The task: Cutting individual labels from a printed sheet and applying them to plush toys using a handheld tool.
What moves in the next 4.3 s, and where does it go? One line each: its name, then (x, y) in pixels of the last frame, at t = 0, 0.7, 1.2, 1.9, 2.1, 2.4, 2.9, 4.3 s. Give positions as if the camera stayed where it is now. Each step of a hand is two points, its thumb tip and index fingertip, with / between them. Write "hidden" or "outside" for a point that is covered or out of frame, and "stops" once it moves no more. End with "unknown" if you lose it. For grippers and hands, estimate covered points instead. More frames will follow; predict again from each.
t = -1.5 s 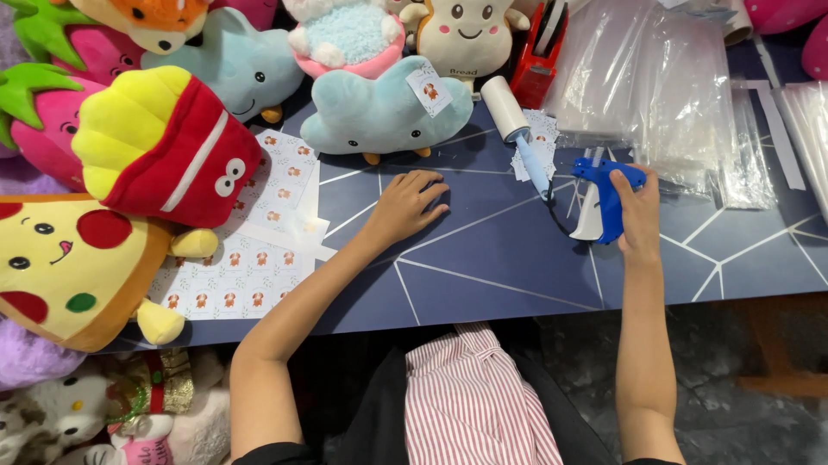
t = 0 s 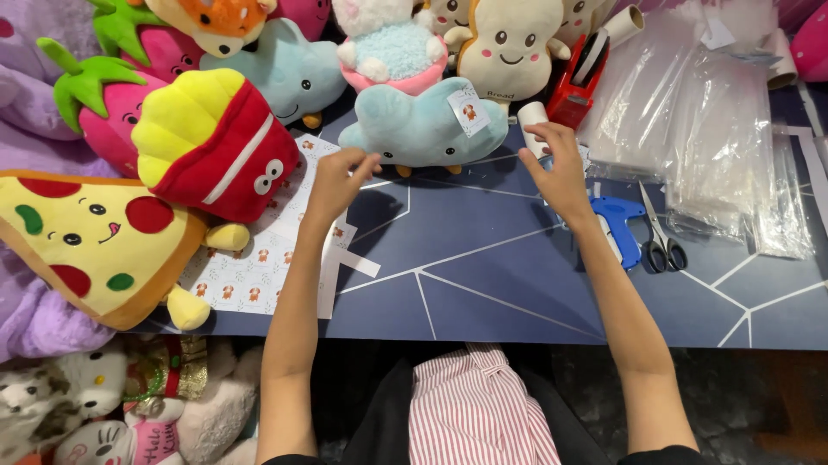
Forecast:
clear plastic bag: (718, 136) (718, 136) (718, 136) (718, 136) (718, 136) (718, 136) (718, 136) (793, 104)
left hand: (384, 157)/(374, 179) (356, 138)/(346, 116) (346, 139)/(344, 118) (351, 142)/(346, 126) (341, 142)/(343, 126) (345, 136)/(352, 131) (509, 174)/(521, 165) (524, 174)/(524, 168)
right hand: (520, 150)/(527, 128) (513, 106)/(499, 95) (497, 112)/(501, 96) (515, 116)/(507, 98) (529, 110)/(525, 93) (602, 113)/(593, 108) (754, 171)/(796, 158) (822, 168)/outside

